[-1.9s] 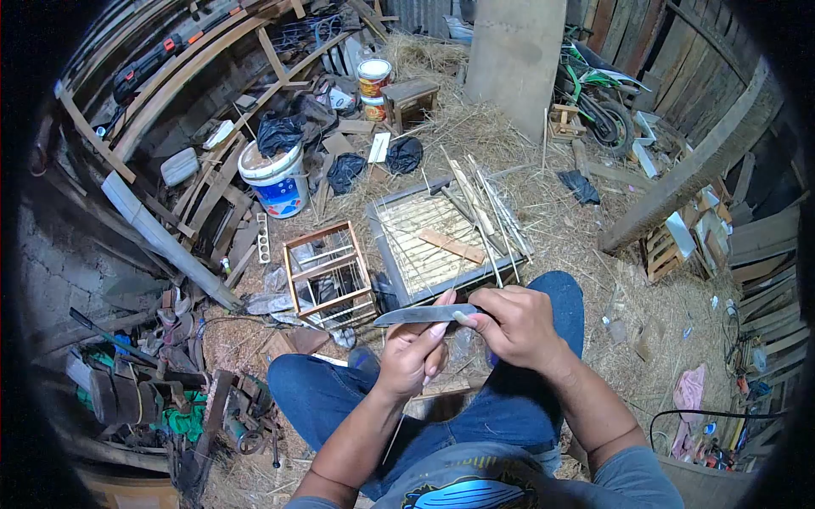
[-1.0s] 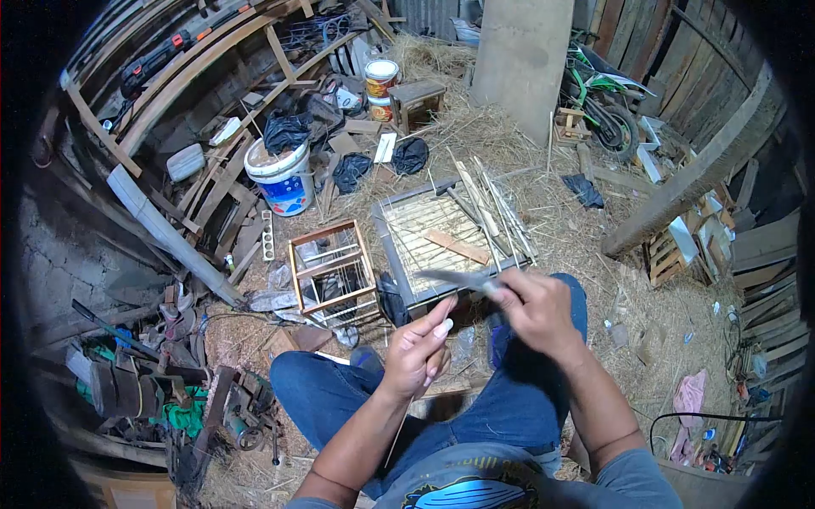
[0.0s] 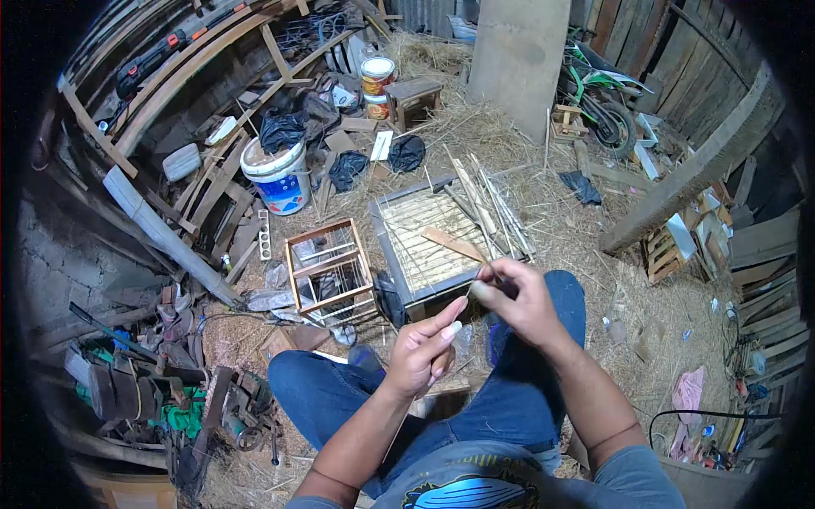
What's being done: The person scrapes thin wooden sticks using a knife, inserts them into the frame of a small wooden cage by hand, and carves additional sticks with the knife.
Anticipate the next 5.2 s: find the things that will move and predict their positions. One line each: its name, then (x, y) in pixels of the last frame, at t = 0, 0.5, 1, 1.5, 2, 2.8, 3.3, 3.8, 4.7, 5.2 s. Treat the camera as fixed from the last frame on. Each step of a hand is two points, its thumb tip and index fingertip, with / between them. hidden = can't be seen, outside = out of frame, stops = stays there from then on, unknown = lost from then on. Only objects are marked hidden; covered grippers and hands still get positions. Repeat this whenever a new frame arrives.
knife with black handle: (490, 265) (457, 288) (480, 268) (463, 283) (475, 274) (451, 308) (454, 307) (454, 307) (467, 288) (453, 304)
left hand: (452, 328)/(462, 299) (441, 317)/(449, 290) (442, 327)/(451, 301) (446, 325)/(455, 298) (440, 327)/(454, 299) stops
right hand: (478, 283)/(483, 283) (476, 295)/(481, 293) (496, 278)/(505, 277) (485, 294)/(493, 289) (490, 284)/(501, 284) (469, 320)/(476, 303) (475, 314)/(478, 302) (472, 315)/(478, 305) (484, 295)/(490, 290) (469, 311)/(475, 302)

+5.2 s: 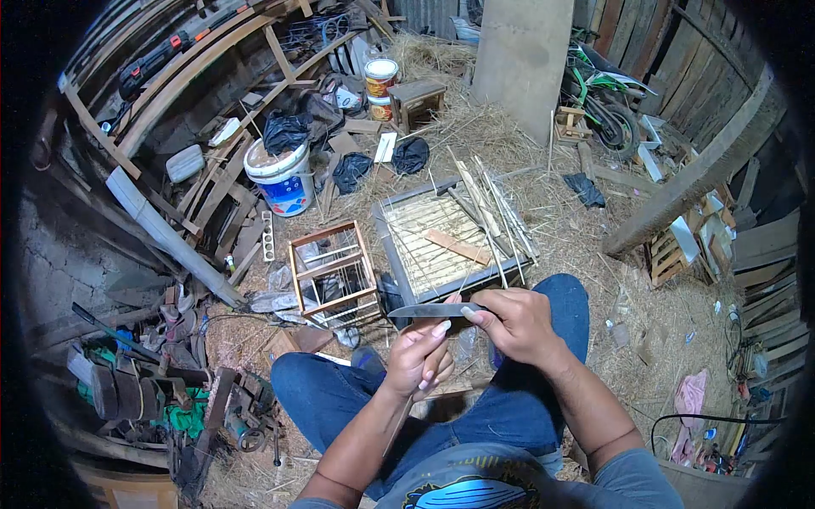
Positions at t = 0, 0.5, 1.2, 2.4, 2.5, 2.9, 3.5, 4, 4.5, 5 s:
knife with black handle: (456, 309) (475, 285) (490, 286) (459, 317) (487, 281) (456, 324) (459, 316) (480, 277) (504, 220) (513, 208)
thin wooden stick: (424, 359) (422, 357) (425, 360) (428, 361) (429, 360) (429, 365) (431, 359) (429, 359) (443, 358) (445, 357)
left hand: (439, 328)/(457, 302) (430, 327)/(449, 301) (436, 331)/(454, 307) (445, 329)/(458, 304) (441, 335)/(454, 308) (446, 337)/(458, 309) (444, 331)/(454, 298) (439, 332)/(458, 301) (447, 336)/(471, 323) (446, 345)/(463, 335)
right hand: (473, 315)/(478, 307) (488, 299)/(491, 292) (479, 297)/(480, 290) (477, 320)/(485, 314) (500, 292)/(507, 290) (474, 330)/(483, 322) (475, 325)/(484, 317) (495, 286)/(505, 288) (482, 244)/(486, 257) (488, 226)/(490, 239)

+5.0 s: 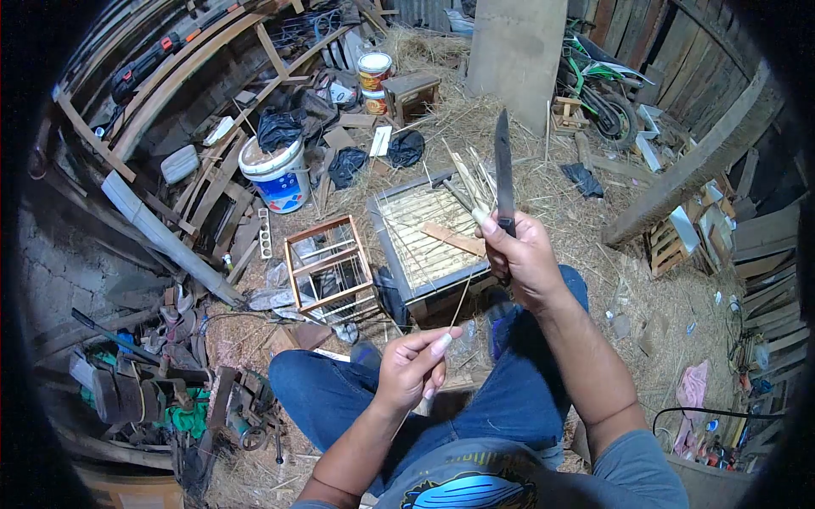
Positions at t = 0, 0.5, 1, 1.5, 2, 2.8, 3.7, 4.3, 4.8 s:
knife with black handle: (506, 199) (507, 191) (440, 327) (449, 308) (446, 309) (441, 316) (453, 280) (438, 313) (444, 303)
thin wooden stick: (439, 352) (434, 356) (427, 357) stops
left hand: (440, 340)/(458, 330) (437, 343)/(447, 320) (438, 341)/(447, 310) (432, 338)/(447, 317) (432, 337)/(447, 318) (429, 331)/(446, 305) stops
right hand: (481, 218)/(483, 231) (503, 210)/(490, 220) (461, 335)/(465, 320) (468, 314)/(471, 300) (466, 319)/(468, 306) (462, 321)/(464, 305) (466, 296)/(470, 281) (461, 316)/(462, 302) (462, 307)/(465, 294)

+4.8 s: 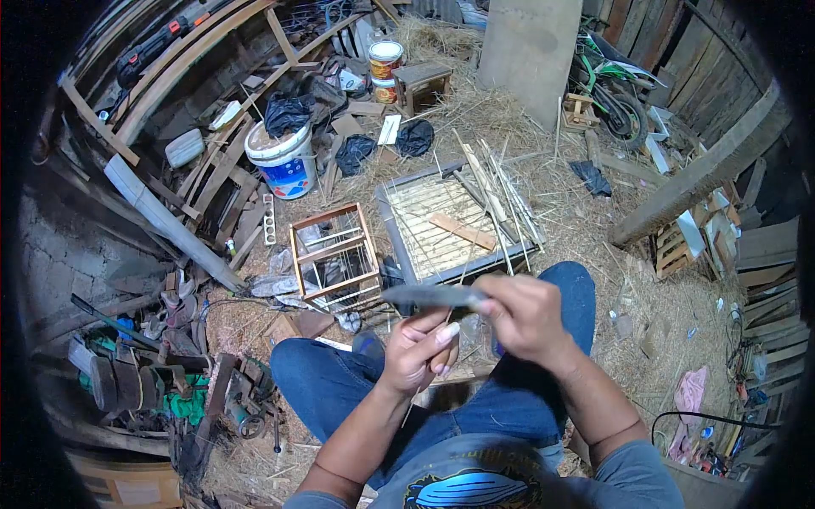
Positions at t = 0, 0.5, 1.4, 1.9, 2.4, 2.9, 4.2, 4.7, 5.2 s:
knife with black handle: (458, 296) (492, 239) (458, 278) (457, 293) (457, 300) (478, 273) (465, 290) (460, 300) (473, 278)
thin wooden stick: (434, 349) (447, 350) (431, 336) (433, 327) (434, 333) (434, 334) (435, 332) (443, 339) (440, 342)
left hand: (448, 328)/(461, 294) (462, 329)/(475, 299) (444, 319)/(454, 293) (449, 309)/(456, 282) (448, 312)/(455, 289) (449, 313)/(461, 294) (446, 313)/(458, 288) (457, 322)/(469, 301) (453, 320)/(462, 293)
right hand: (477, 301)/(480, 288) (477, 266)/(476, 266) (480, 286)/(492, 284) (480, 297)/(491, 294) (477, 305)/(489, 301) (495, 283)/(510, 279) (484, 299)/(495, 291) (481, 301)/(491, 295) (491, 280)/(502, 278)

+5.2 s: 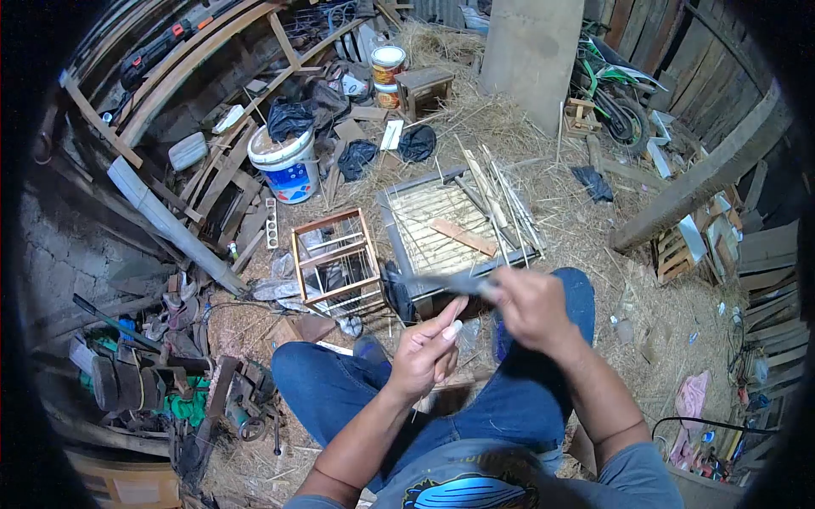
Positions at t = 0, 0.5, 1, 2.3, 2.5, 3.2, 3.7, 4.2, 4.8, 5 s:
knife with black handle: (471, 285) (464, 286) (474, 272) (490, 256) (455, 318) (503, 252) (466, 316) (495, 279) (475, 296) (469, 304)
right hand: (489, 287)/(501, 284) (482, 293)/(496, 294) (489, 279)/(495, 279) (483, 274)/(481, 281) (471, 323)/(483, 318) (487, 282)/(487, 282) (482, 318)/(493, 315) (514, 286)/(522, 291) (493, 300)/(507, 301) (492, 305)/(505, 306)

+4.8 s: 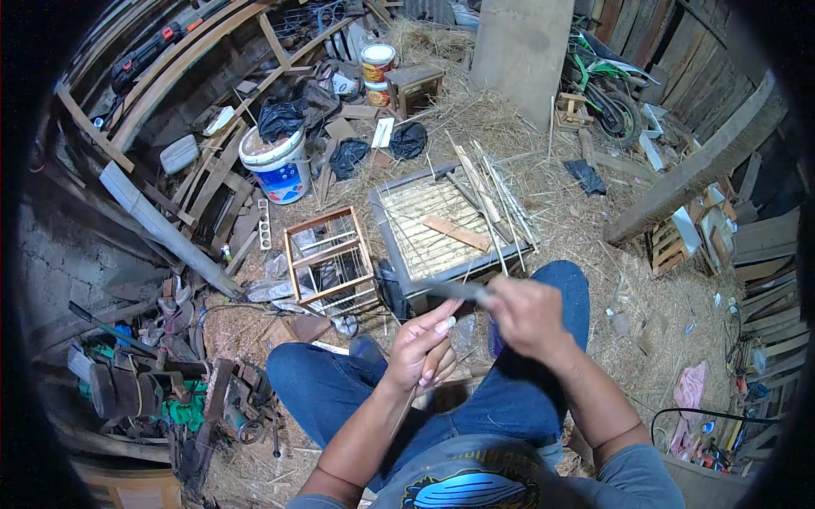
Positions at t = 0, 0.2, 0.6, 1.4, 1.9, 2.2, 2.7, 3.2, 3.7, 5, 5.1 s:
knife with black handle: (469, 291) (463, 299) (460, 301) (472, 284) (517, 229) (503, 233) (475, 287) (508, 240) (527, 205) (534, 175) (533, 171)
thin wooden stick: (425, 352) (427, 355) (426, 351) (426, 352) (447, 343) (435, 347) (428, 345) (429, 350) (444, 341) (447, 323) (444, 320)
left hand: (443, 323)/(462, 296) (445, 328)/(463, 299) (442, 323)/(459, 294) (441, 328)/(459, 301) (453, 340)/(469, 306) (452, 329)/(468, 297) (443, 321)/(462, 290) (442, 331)/(464, 300) (443, 334)/(466, 309) (437, 332)/(456, 309) (433, 328)/(453, 302)
right hand: (487, 295)/(501, 295) (486, 299)/(499, 300) (480, 305)/(493, 306) (485, 290)/(502, 291) (495, 248)/(495, 256) (489, 253)/(489, 259) (494, 289)/(498, 287) (498, 260)/(498, 265) (501, 222)/(504, 235) (514, 186)/(515, 207) (522, 187)/(516, 205)

